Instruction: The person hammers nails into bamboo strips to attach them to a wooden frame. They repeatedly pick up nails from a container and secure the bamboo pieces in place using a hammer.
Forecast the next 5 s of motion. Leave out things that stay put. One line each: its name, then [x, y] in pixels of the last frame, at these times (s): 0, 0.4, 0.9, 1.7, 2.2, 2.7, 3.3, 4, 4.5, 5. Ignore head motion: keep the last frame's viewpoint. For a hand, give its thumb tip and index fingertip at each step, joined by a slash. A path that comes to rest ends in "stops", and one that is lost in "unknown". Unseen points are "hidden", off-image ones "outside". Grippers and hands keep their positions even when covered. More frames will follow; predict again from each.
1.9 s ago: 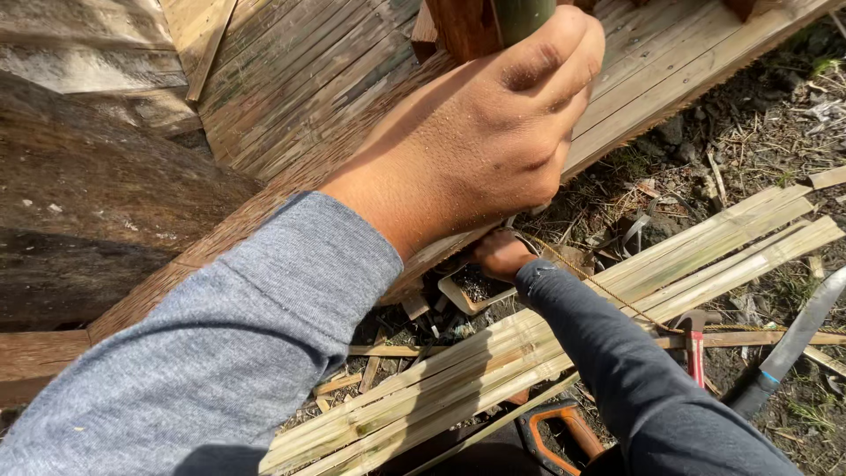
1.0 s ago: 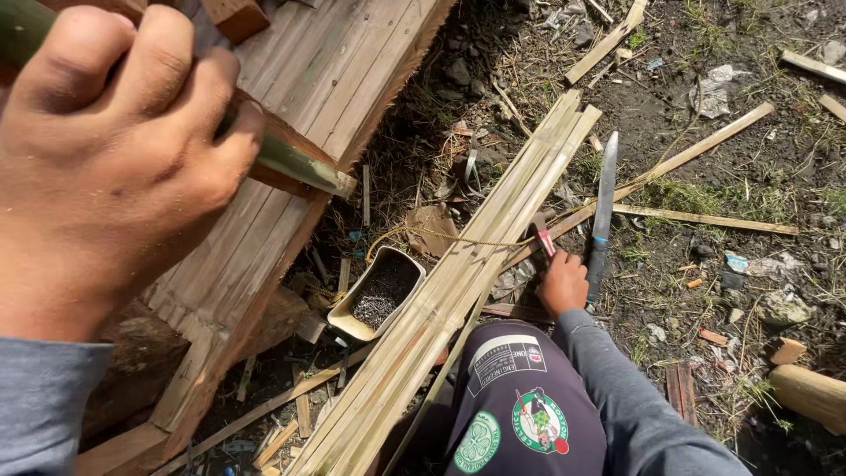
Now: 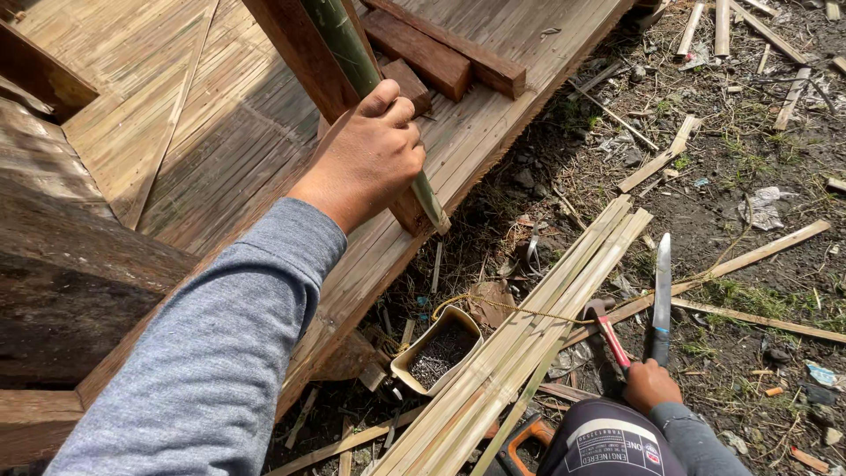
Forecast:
red-handled claw hammer: [615, 344] [626, 339] [689, 342] [476, 238] [484, 212] [462, 216] [504, 197] [642, 204] [586, 207] [588, 217]
green bamboo strip: [352, 59] [345, 55] [366, 84] [437, 223] [433, 205] [433, 205] [433, 205] [414, 47] [422, 76] [448, 63]
small metal nail: hidden hidden hidden hidden hidden hidden hidden hidden [513, 140] [537, 125]
left hand: [393, 156]/[396, 153] [382, 162]/[384, 156] [398, 150]/[396, 149] [402, 177]/[405, 163] [436, 309]/[436, 310] [418, 316]/[418, 317] [435, 313]/[429, 309] [503, 132]/[500, 139] [510, 149]/[519, 141] [538, 127]/[546, 120]
right hand: [622, 390]/[634, 375] [651, 371]/[654, 344] [697, 371]/[707, 363] [535, 270]/[520, 231] [500, 252]/[492, 209] [491, 266]/[492, 224] [489, 276]/[491, 232] [503, 220]/[492, 223] [477, 204]/[465, 201] [472, 211]/[463, 207]

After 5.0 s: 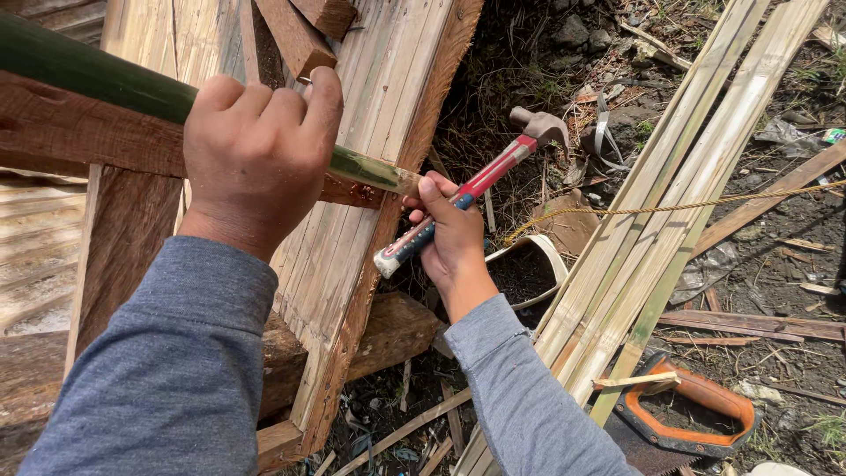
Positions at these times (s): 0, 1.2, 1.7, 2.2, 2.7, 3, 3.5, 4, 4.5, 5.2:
red-handled claw hammer: [486, 177] [498, 248] [465, 253] [450, 258] [475, 261] [492, 262] [468, 243] [491, 154] [479, 164] [490, 167]
green bamboo strip: [132, 87] [198, 94] [186, 100] [183, 111] [189, 106] [188, 109] [181, 99] [137, 145] [162, 138] [201, 122]
left hand: [311, 82]/[317, 60] [399, 145]/[411, 144] [399, 157]/[407, 162] [418, 158]/[422, 159] [416, 164]/[416, 164] [417, 164]/[414, 165] [419, 161]/[413, 162] [368, 182]/[372, 173] [375, 177]/[382, 157] [379, 160]/[386, 143]
right hand: [421, 180]/[420, 174] [483, 278]/[462, 270] [455, 301]/[437, 298] [444, 298]/[436, 305] [455, 306]/[440, 318] [472, 316]/[451, 313] [450, 278]/[439, 289] [431, 184]/[451, 192] [420, 182]/[438, 191] [433, 184]/[449, 194]

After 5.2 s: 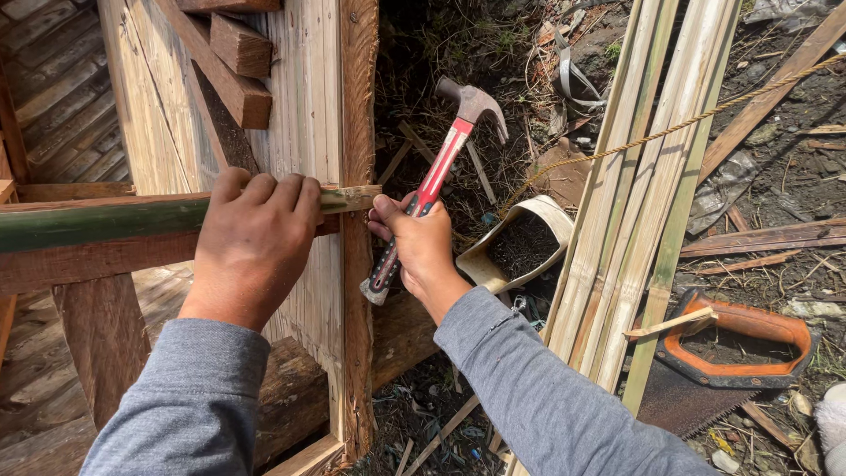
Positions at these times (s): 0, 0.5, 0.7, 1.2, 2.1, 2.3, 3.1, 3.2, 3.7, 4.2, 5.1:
red-handled claw hammer: [440, 168] [436, 270] [422, 268] [501, 327] [416, 275] [433, 278] [441, 281] [500, 318] [426, 280] [391, 271] [411, 255]
green bamboo strip: [139, 219] [136, 175] [134, 147] [122, 136] [123, 156] [118, 141] [110, 158] [103, 154] [102, 147] [98, 148] [93, 131]
left hand: [303, 205]/[306, 187] [302, 202]/[297, 200] [305, 200]/[296, 200] [306, 210]/[294, 204] [310, 208]/[302, 212] [312, 206]/[301, 215] [311, 221]/[301, 226] [311, 221]/[301, 227] [315, 221]/[305, 228] stops
right hand: [386, 202]/[407, 206] [417, 310]/[414, 308] [415, 332]/[421, 335] [438, 358]/[432, 353] [403, 328]/[408, 339] [406, 332]/[410, 344] [413, 330]/[409, 336] [431, 337]/[418, 345] [398, 325]/[396, 341] [391, 313]/[394, 326] [395, 305]/[399, 323]

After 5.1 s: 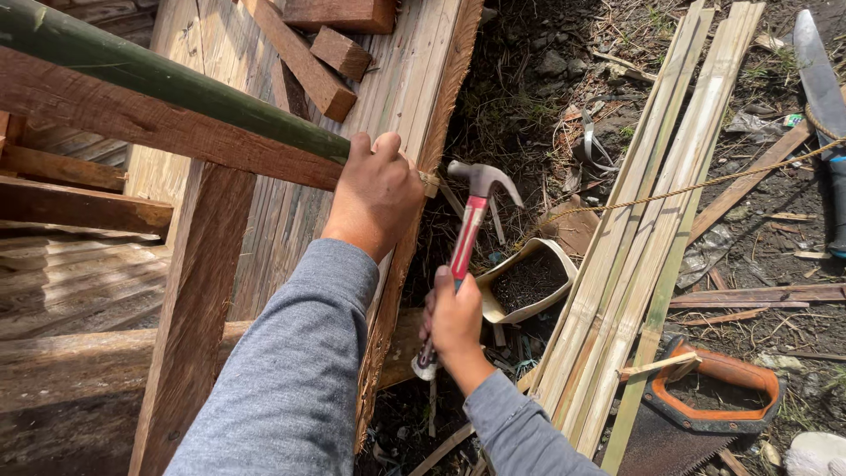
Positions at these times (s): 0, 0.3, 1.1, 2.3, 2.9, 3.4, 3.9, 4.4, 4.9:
red-handled claw hammer: [467, 241] [471, 247] [579, 270] [424, 219] [388, 221] [378, 235] [353, 215] [403, 213] [384, 226]
green bamboo strip: [198, 91] [201, 107] [375, 137] [103, 44] [85, 77] [87, 100] [107, 98] [93, 102] [63, 122]
left hand: [402, 198]/[389, 198] [395, 208]/[389, 195] [518, 264]/[514, 263] [75, 75]/[83, 54] [221, 95]/[229, 97] [217, 122]/[229, 124] [203, 114]/[223, 122] [203, 73]/[200, 93] [201, 37]/[175, 100]
right hand: [446, 282]/[443, 303] [446, 281]/[446, 299] [587, 302]/[582, 295] [433, 309]/[440, 285] [380, 294]/[385, 281] [369, 309]/[367, 302] [365, 311]/[374, 324] [389, 285]/[393, 308] [388, 287]/[390, 315]

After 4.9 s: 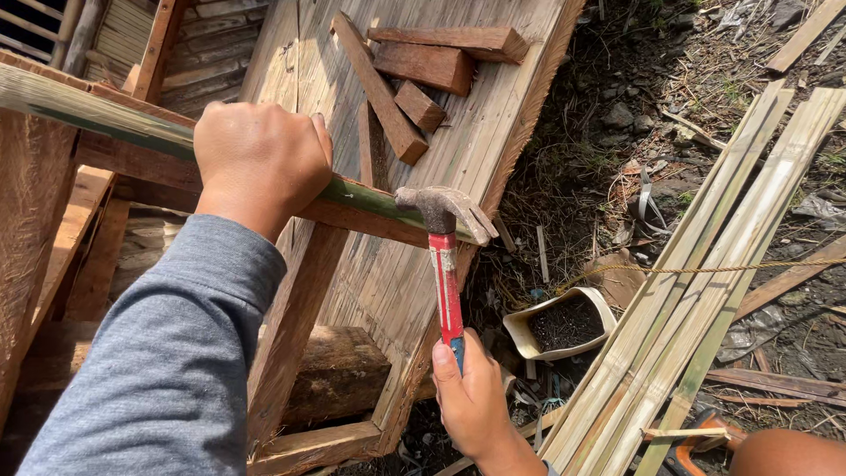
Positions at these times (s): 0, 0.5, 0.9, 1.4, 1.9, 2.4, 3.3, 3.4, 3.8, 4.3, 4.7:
red-handled claw hammer: [446, 286] [433, 291] [484, 288] [552, 369] [453, 277] [472, 310] [607, 337] [618, 355] [599, 315] [537, 309] [393, 206]
green bamboo strip: [178, 138] [193, 146] [212, 115] [216, 116] [227, 110] [238, 108] [490, 148] stops
left hand: [320, 117]/[289, 160] [324, 117]/[293, 167] [323, 115]/[302, 154] [325, 123]/[314, 143] [324, 127]/[315, 145] [323, 125]/[321, 141] [546, 293]/[545, 291] [553, 299]/[547, 296] [546, 289]/[546, 286] [524, 313]/[524, 302] [154, 268]/[136, 250]
right hand: [444, 344]/[440, 362] [430, 345]/[431, 345] [448, 363]/[436, 364] [432, 371]/[434, 367] [431, 342]/[420, 347] [448, 326]/[429, 342] [601, 386]/[617, 363] [616, 390]/[636, 370] [591, 361]/[603, 344] [538, 357]/[551, 324] [416, 317]/[425, 268]

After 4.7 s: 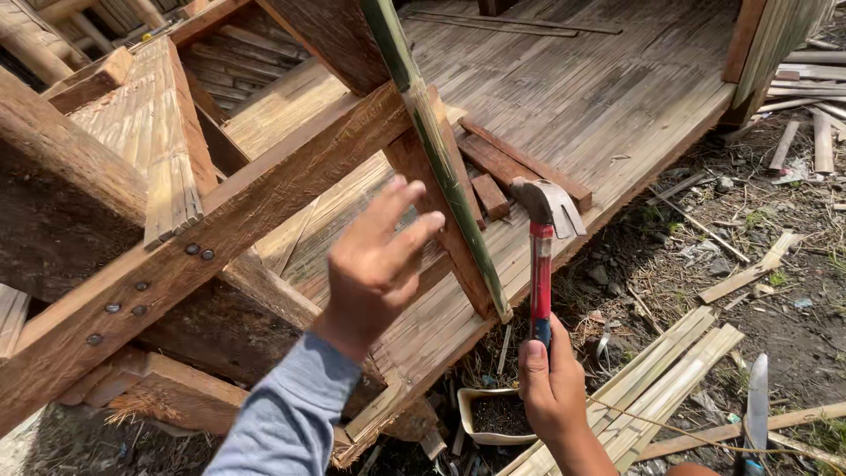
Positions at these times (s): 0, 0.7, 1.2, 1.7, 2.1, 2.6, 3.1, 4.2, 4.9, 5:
red-handled claw hammer: [541, 271] [513, 205] [526, 203] [498, 209] [622, 283] [536, 201] [642, 364] [629, 329] outside outside
green bamboo strip: [423, 119] [429, 83] [415, 103] [411, 111] [420, 126] [416, 123] [418, 130] [469, 185] [517, 272] [517, 272]
left hand: [412, 230]/[431, 215] [458, 75]/[467, 83] [441, 58]/[447, 47] [406, 71]/[421, 47] [413, 87]/[427, 63] [413, 80]/[422, 65] [415, 79]/[427, 55] [521, 168]/[540, 160] [497, 446]/[491, 428] [498, 441]/[492, 425]
right hand: [530, 353]/[532, 322] [524, 287]/[499, 292] [518, 267]/[497, 280] [503, 287]/[488, 300] [520, 301]/[498, 297] [514, 277]/[485, 285] [534, 325]/[502, 311] [597, 337]/[604, 348] outside outside

